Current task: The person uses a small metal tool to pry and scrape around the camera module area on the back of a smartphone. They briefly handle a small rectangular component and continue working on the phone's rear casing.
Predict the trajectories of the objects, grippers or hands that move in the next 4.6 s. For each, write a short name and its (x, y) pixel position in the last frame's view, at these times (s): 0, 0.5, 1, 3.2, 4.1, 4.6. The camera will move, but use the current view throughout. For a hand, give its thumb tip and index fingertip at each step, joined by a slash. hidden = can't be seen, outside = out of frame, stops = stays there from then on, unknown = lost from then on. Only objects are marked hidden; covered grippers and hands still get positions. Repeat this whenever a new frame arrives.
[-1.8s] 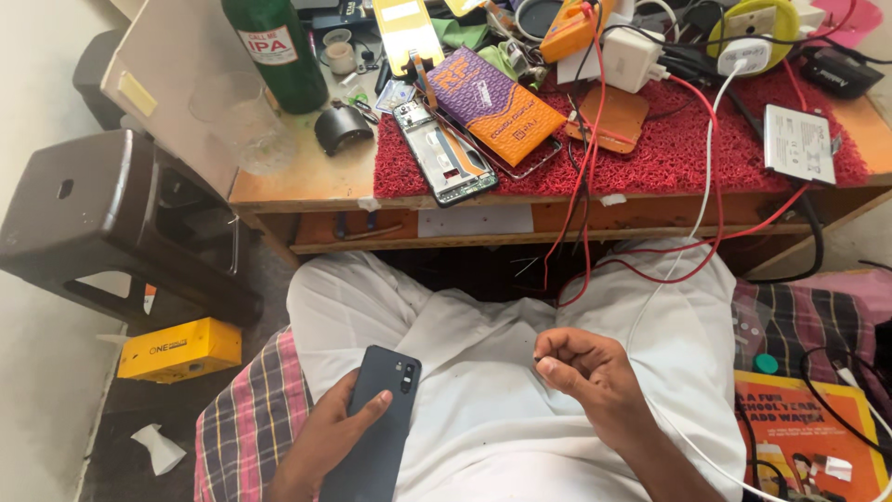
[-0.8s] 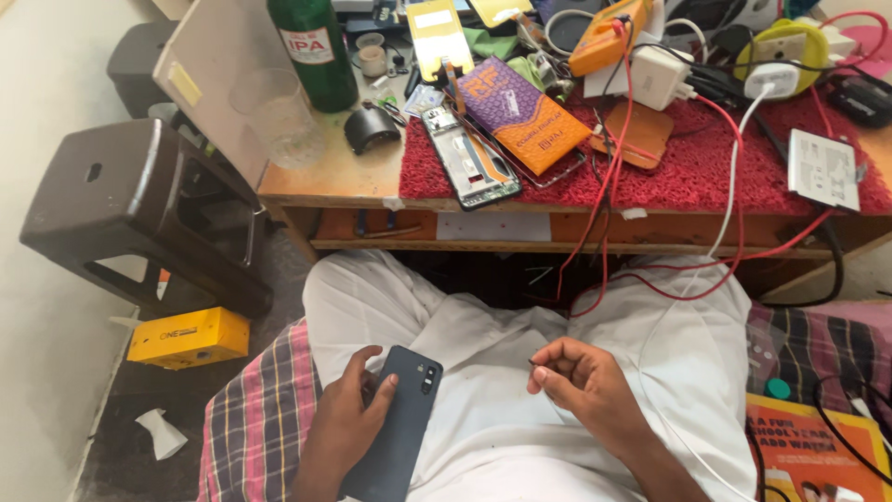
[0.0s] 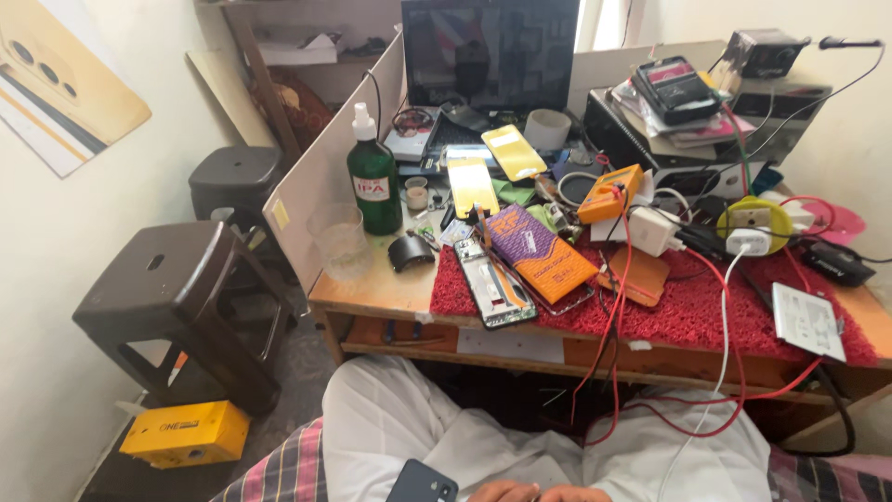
dark blue phone back cover: (420, 487) (417, 498) outside stops
tiny black and silver phone component: hidden hidden hidden hidden outside (541, 493)

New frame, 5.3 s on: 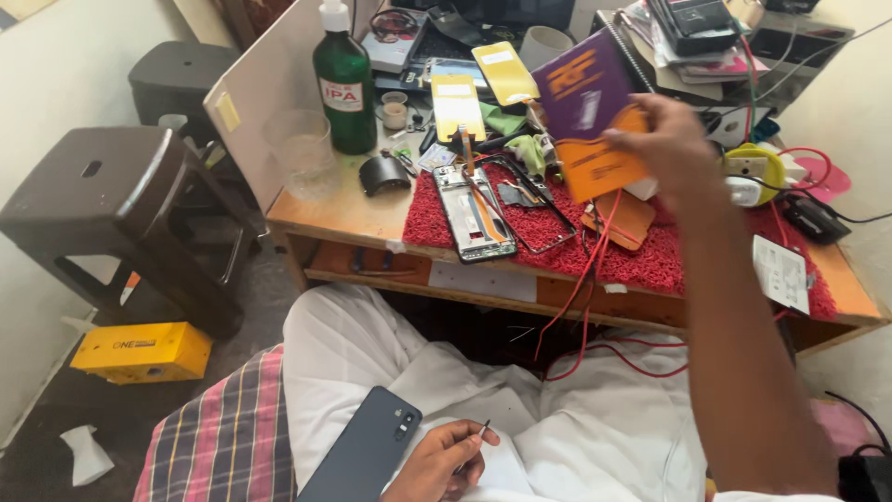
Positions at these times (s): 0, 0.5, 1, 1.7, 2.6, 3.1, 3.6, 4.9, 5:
purple and orange display box: (595, 117) (667, 147) stops
opened phone chassis with orange flex cable: (472, 212) (472, 212) (459, 190) (492, 176) (510, 177) (515, 188) stops
small rectangular metal blade: hidden hidden hidden (489, 213) (489, 213) (474, 215) (476, 296) (497, 397) (496, 398)
tiny black and silver phone component: (485, 428) (487, 423) (485, 412) (474, 408) (471, 408) hidden hidden (502, 388) (501, 388)
left hand: (483, 435)/(501, 441) (488, 427)/(505, 435) (486, 419)/(502, 423) (474, 421)/(489, 424) (475, 417)/(489, 423) unknown
right hand: (600, 138)/(613, 103) (567, 165)/(588, 141) (438, 230)/(488, 165) (488, 200)/(512, 145) (494, 206)/(500, 157) (481, 222)/(481, 221) (489, 297)/(493, 283) (495, 416)/(507, 405) (497, 415)/(509, 405)

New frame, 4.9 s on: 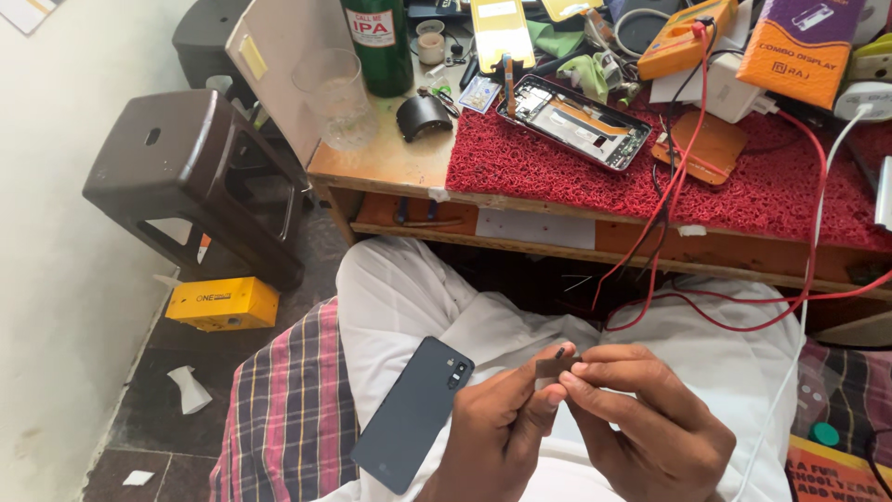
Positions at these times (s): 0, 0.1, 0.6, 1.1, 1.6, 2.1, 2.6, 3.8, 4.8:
left hand: (563, 390)/(560, 347) (565, 390)/(562, 348) (563, 390)/(561, 354) (563, 391)/(567, 362) (561, 394)/(562, 368) (564, 392)/(561, 375) (567, 393)/(561, 376) (568, 393)/(563, 402) (538, 385)/(556, 384)
right hand: (554, 386)/(568, 377) (556, 385)/(570, 376) (557, 387)/(572, 381) (558, 394)/(573, 385) (558, 395)/(571, 387) (559, 397)/(573, 389) (564, 396)/(575, 387) (577, 386)/(592, 380) (571, 382)/(580, 370)

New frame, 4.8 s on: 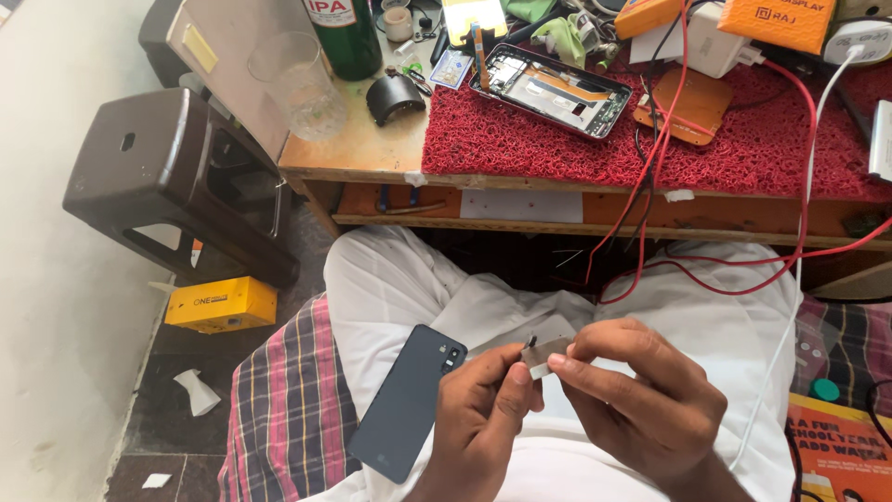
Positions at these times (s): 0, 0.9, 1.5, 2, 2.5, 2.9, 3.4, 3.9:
dark blue phone back cover: (406, 403) (406, 403) (406, 403) (406, 403) (406, 403) (406, 403) (421, 384) (420, 348)
small rectangular metal blade: (546, 357) (542, 347) (553, 342) (668, 164) (703, 149) (722, 143) stops
tiny black and silver phone component: (531, 343) (532, 333) (544, 326) (530, 341) (545, 355) hidden hidden hidden
left hand: (522, 369)/(542, 365) (536, 366)/(538, 333) (536, 361)/(543, 340) (525, 353)/(541, 348) (538, 364)/(545, 365) (539, 358)/(541, 345) (440, 345)/(426, 332) (414, 334)/(419, 328)
right hand: (552, 364)/(559, 352) (541, 360)/(551, 353) (547, 354)/(559, 351) (659, 176)/(669, 170) (719, 149)/(723, 134) (700, 211)/(710, 193) (697, 304)/(676, 287) unknown

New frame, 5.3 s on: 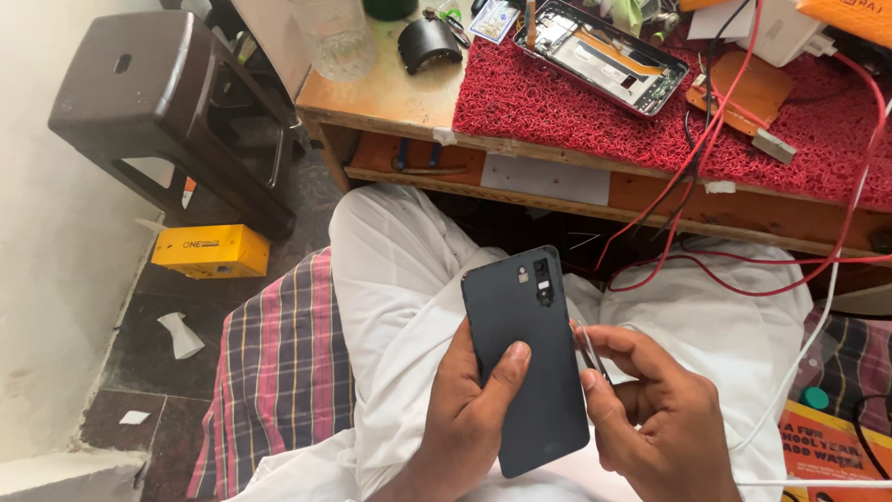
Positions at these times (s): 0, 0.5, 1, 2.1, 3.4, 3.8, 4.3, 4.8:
metal tweezers: (592, 356) (593, 355) (595, 355) (597, 356) (591, 359) (591, 355) (600, 363) (620, 372)
left hand: (520, 352)/(529, 318) (520, 352)/(528, 321) (525, 353)/(537, 336) (534, 364)/(548, 355) (529, 370)/(540, 337) (529, 369)/(540, 356) (520, 359)/(524, 328) (521, 357)/(524, 323)
right hand: (588, 380)/(582, 343) (590, 377)/(585, 339) (590, 376)/(586, 338) (592, 377)/(595, 345) (581, 378)/(586, 346) (581, 373)/(585, 339) (591, 388)/(592, 340) (601, 372)/(604, 335)

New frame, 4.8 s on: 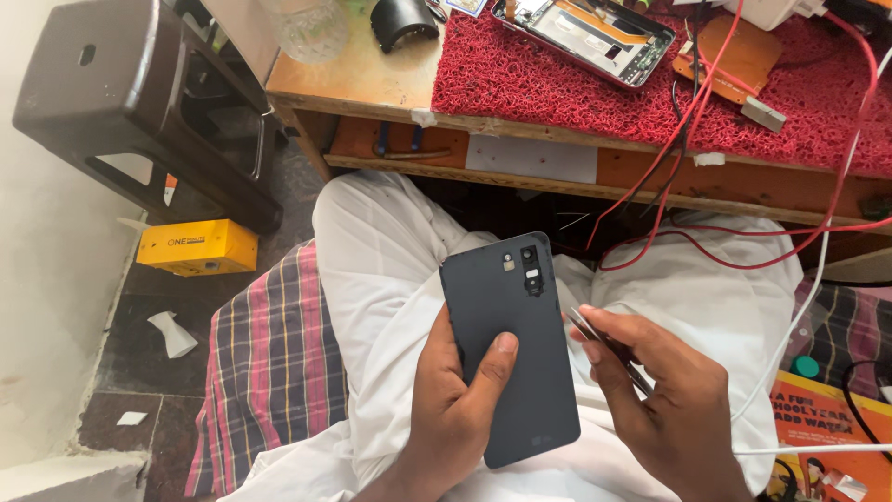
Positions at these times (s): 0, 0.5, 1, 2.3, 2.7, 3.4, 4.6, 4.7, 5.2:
dark blue phone back cover: (510, 349) (514, 348) (524, 348) (531, 355) (528, 352) (525, 356) (530, 359) (532, 361) (539, 364)
metal tweezers: (609, 349) (591, 345) (589, 341) (603, 336) (617, 355) (591, 328) (594, 332) (613, 341) (613, 339)
left hand: (507, 339)/(510, 304) (516, 346)/(523, 319) (526, 356)/(533, 337) (530, 352)/(533, 318) (529, 350)/(535, 318) (527, 349)/(530, 312) (531, 352)/(532, 314) stops
right hand: (591, 349)/(592, 312) (581, 358)/(586, 322) (587, 362)/(585, 333) (604, 356)/(604, 325) (598, 362)/(612, 330) (605, 333)/(603, 314) (608, 341)/(601, 322) (602, 346)/(605, 325) (605, 348)/(609, 325)

